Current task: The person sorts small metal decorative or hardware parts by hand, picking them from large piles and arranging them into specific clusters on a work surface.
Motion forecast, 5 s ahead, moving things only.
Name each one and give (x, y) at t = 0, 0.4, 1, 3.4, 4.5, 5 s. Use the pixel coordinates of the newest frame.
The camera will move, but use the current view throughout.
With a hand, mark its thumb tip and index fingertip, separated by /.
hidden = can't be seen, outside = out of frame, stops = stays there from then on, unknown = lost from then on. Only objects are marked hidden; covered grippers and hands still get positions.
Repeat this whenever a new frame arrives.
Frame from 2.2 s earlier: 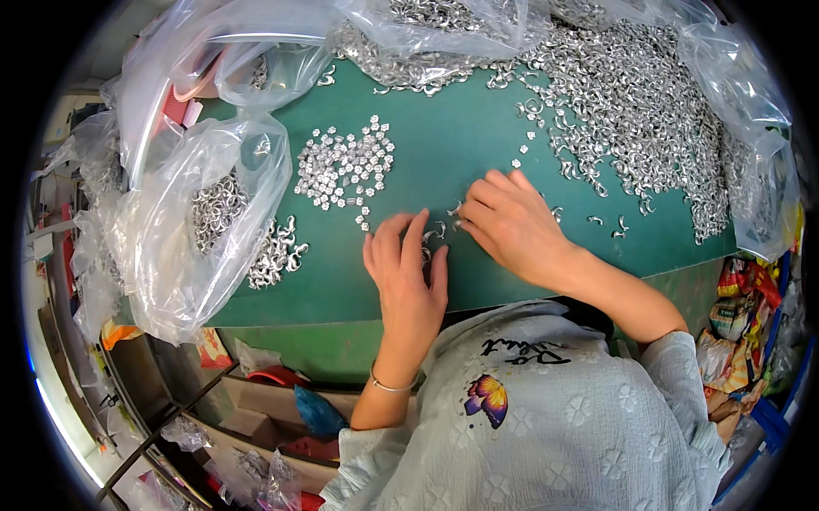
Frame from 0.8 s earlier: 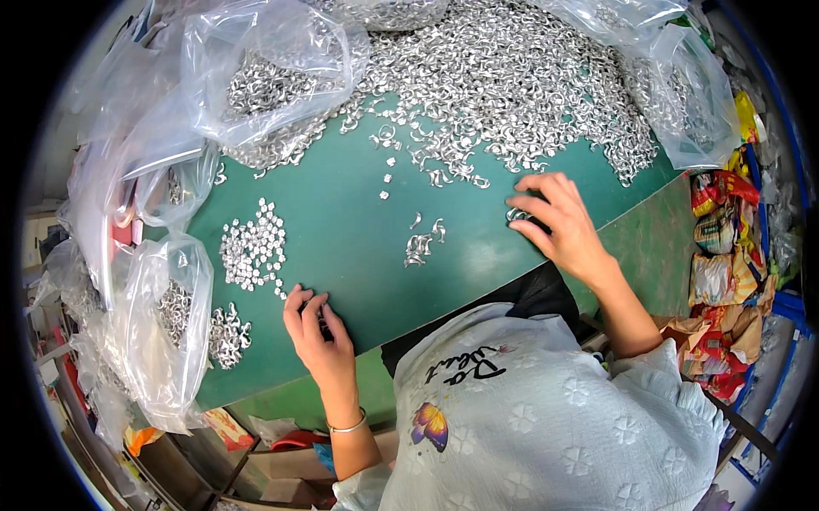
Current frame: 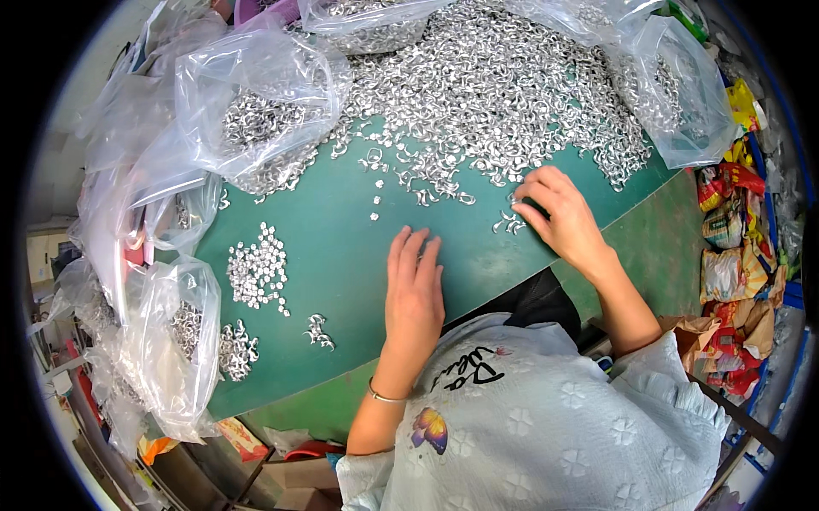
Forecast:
small bunch of curved silver metal parts: (426, 259) (430, 262) (425, 266) (352, 278) (340, 288) (338, 294)
left hand: (434, 268)/(437, 240) (440, 280)/(441, 255) (434, 281)/(404, 242) (348, 307)/(323, 288) (350, 293)/(327, 276) (332, 297)/(327, 289)
right hand: (514, 209)/(520, 198) (456, 226)/(458, 214) (469, 218)/(460, 196) (381, 268)/(365, 256) (379, 254)/(373, 246) (357, 271)/(349, 269)

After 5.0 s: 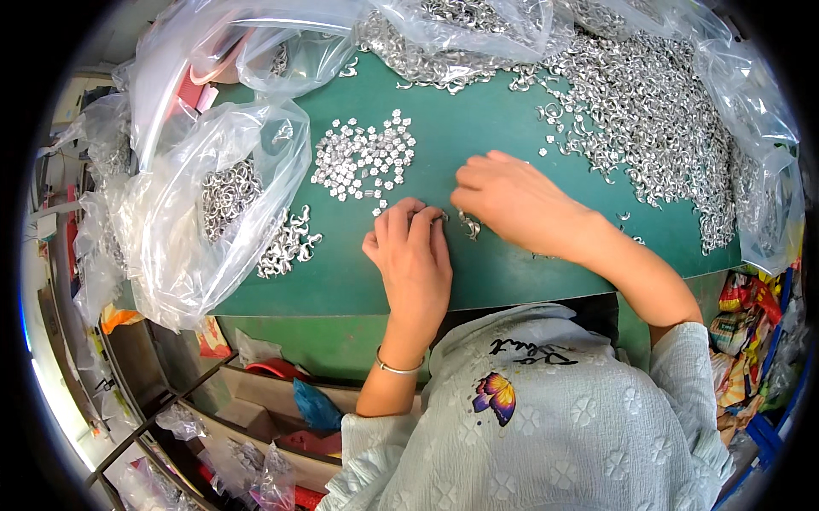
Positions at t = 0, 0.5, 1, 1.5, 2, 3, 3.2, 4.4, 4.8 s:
small bunch of curved silver metal parts: hidden hidden hidden (442, 230) (427, 239) stops
small bunch of curved silver metal parts: hidden hidden (628, 230) (630, 229) (627, 228) (661, 233) (673, 233) stops
left hand: (434, 225)/(435, 213) (432, 227)/(434, 209) (454, 241)/(454, 221) (444, 246)/(441, 224) (523, 228)/(530, 216) (557, 261)/(574, 243) (544, 252)/(556, 230) (507, 217)/(532, 166) (489, 218)/(508, 177)
right hand: (480, 210)/(474, 204) (499, 196)/(498, 190) (642, 213)/(646, 206) (641, 222)/(646, 211) (641, 224)/(640, 214) (644, 238)/(653, 234) (604, 215)/(607, 200) (554, 182)/(552, 135) (568, 199)/(548, 172)

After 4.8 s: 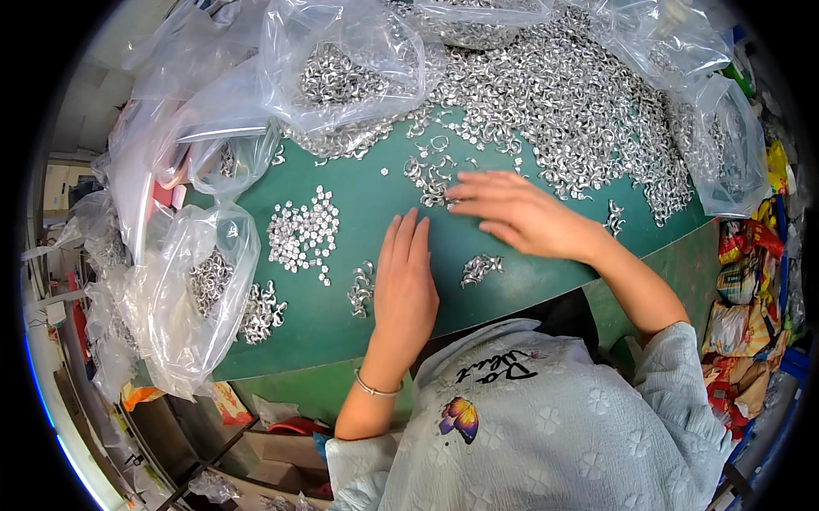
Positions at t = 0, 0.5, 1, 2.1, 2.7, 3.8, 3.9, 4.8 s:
left hand: (419, 259)/(424, 218) (397, 203)/(406, 171) (399, 206)/(404, 182) (420, 198)/(422, 185) (414, 231)/(415, 214) (207, 305)/(191, 291) (199, 318)/(182, 303) (431, 198)/(434, 169)
right hand: (487, 220)/(460, 203) (483, 179)/(477, 162) (438, 166)/(438, 162) (471, 155)/(473, 151) (528, 174)/(525, 170) (617, 36)/(613, 27) (591, 75)/(587, 61) (474, 200)/(457, 178)

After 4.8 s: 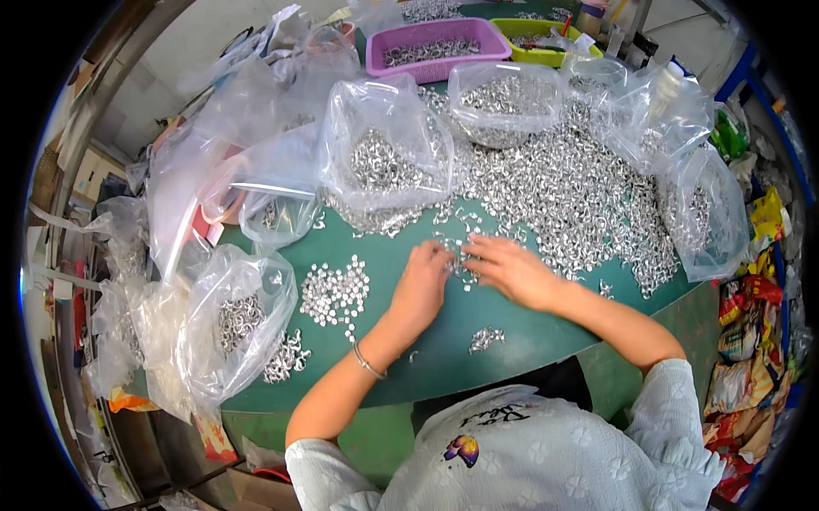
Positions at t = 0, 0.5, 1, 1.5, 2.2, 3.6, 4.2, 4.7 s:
left hand: (447, 275)/(452, 251) (441, 296)/(449, 267) (448, 301)/(450, 277) (444, 319)/(446, 307) (457, 331)/(451, 306) (430, 337)/(429, 321) (431, 271)/(431, 263) (416, 303)/(416, 293)
right hand: (484, 280)/(471, 260) (501, 282)/(490, 257) (496, 281)/(488, 267) (494, 295)/(494, 293) (491, 284)/(489, 277) (496, 298)/(490, 290) (482, 284)/(482, 279) (465, 320)/(460, 317)

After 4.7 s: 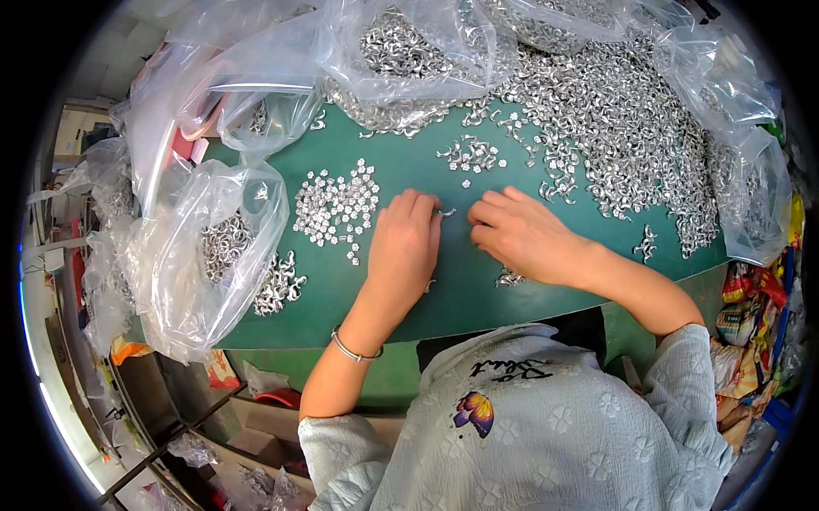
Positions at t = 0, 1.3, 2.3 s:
left hand: (435, 220)/(436, 209) (435, 273)/(442, 253) (424, 276)/(421, 257)
right hand: (492, 246)/(487, 242) (496, 206)/(477, 181) (465, 144)/(460, 144)

